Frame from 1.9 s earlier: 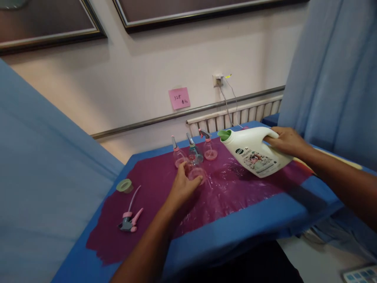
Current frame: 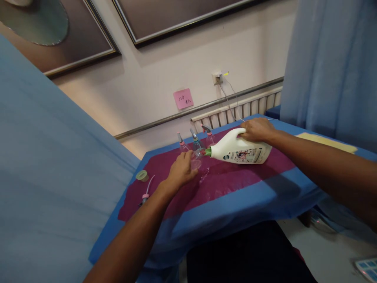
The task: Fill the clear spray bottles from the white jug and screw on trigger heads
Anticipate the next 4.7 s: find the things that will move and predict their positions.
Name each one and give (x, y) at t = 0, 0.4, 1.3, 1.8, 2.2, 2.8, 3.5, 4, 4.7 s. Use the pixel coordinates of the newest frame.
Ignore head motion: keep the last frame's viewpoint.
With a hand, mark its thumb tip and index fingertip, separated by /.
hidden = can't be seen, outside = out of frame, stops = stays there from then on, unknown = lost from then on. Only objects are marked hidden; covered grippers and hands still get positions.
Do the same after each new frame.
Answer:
left hand: (195, 169)/(194, 153) (195, 169)/(194, 153) (191, 169)/(196, 152) (190, 166)/(196, 149) (190, 165)/(195, 149) (190, 163)/(196, 148) (189, 162)/(196, 147) stops

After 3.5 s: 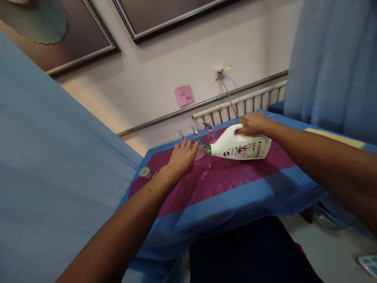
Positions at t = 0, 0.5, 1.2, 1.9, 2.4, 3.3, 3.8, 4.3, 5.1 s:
left hand: (190, 159)/(197, 143) (190, 157)/(197, 143) (190, 156)/(198, 144) (191, 153)/(199, 142) (191, 153)/(200, 142) (195, 149)/(202, 142) (196, 149)/(205, 141) (198, 147)/(207, 140) (195, 147)/(204, 139)

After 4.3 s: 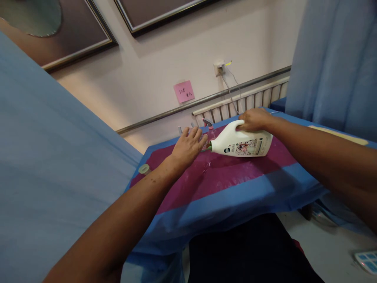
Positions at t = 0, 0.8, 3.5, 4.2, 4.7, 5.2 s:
white detergent jug: (242, 141) (242, 141) (234, 133) stops
clear pink spray bottle: (203, 146) (203, 145) (196, 160) stops
grey and pink trigger head: hidden hidden (151, 143) (186, 140) (190, 141) (191, 139)
left hand: (198, 144)/(207, 137) (195, 144)/(203, 136) (201, 165)/(191, 153) (201, 165)/(192, 151) stops
right hand: (235, 129)/(240, 127) (236, 128)/(242, 126) (149, 152)/(147, 146) (183, 147)/(187, 143) (188, 149)/(191, 146) (189, 145)/(192, 146)

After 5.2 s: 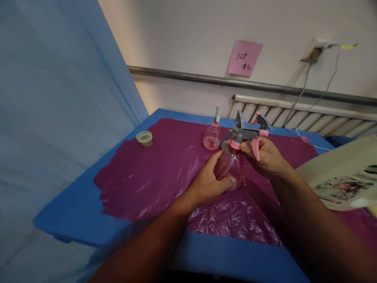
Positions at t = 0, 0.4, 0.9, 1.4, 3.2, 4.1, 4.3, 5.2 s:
grey and pink trigger head: (244, 136) (246, 133) (240, 134) (231, 146) (236, 141) (238, 142) (238, 142) (246, 135)
left hand: (234, 180)/(228, 149) (232, 179)/(236, 155) (236, 180)/(224, 143) (236, 186)/(227, 144) (232, 183)/(229, 148) (232, 185)/(230, 149) (232, 185)/(230, 149) (232, 179)/(224, 149)
right hand: (239, 145)/(233, 146) (243, 143)/(234, 147) (233, 148)/(235, 146) (225, 159)/(229, 144) (235, 153)/(230, 133) (236, 159)/(229, 133) (233, 161)/(229, 135) (247, 152)/(238, 131)

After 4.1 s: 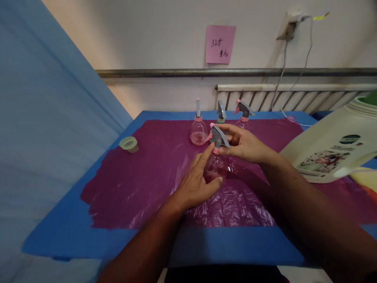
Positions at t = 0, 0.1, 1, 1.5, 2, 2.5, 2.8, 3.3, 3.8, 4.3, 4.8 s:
clear pink spray bottle: (216, 169) (216, 169) (210, 163) (205, 179) (205, 175) (208, 166) (208, 166) (208, 166) (207, 167) (207, 174) (208, 171)
grey and pink trigger head: (219, 136) (219, 136) (222, 128) (223, 132) (220, 131) (218, 131) (217, 132) (211, 131) (210, 130) (212, 128) (209, 129)
left hand: (220, 179)/(213, 144) (220, 179)/(212, 143) (218, 174)/(206, 145) (200, 169)/(219, 158) (208, 168)/(212, 151) (214, 172)/(208, 149) (214, 173)/(207, 150) (212, 163)/(208, 149) (211, 162)/(207, 151) (203, 161)/(212, 153) (207, 164)/(207, 143)
right hand: (218, 154)/(210, 128) (215, 155)/(210, 130) (224, 145)/(215, 125) (227, 150)/(217, 140) (219, 146)/(216, 142) (213, 146)/(210, 137) (213, 147)/(211, 138) (212, 141)/(208, 132) (209, 139)/(212, 140) (215, 141)/(207, 139) (209, 141)/(208, 136)

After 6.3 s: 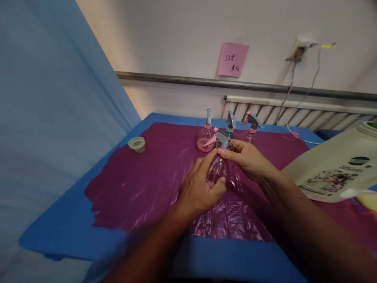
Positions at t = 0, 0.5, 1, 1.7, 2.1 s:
clear pink spray bottle: (217, 174) (216, 172) (213, 167) (201, 162) (176, 145)
grey and pink trigger head: (222, 139) (220, 139) (213, 136) (213, 135) (179, 119)
left hand: (221, 179)/(217, 150) (226, 177)/(208, 155) (219, 169)/(207, 153) (205, 168)/(198, 148) (210, 176)/(214, 174)
right hand: (219, 152)/(218, 147) (218, 152)/(216, 144) (221, 146)/(215, 140) (208, 140)/(211, 139) (179, 123)/(181, 129)

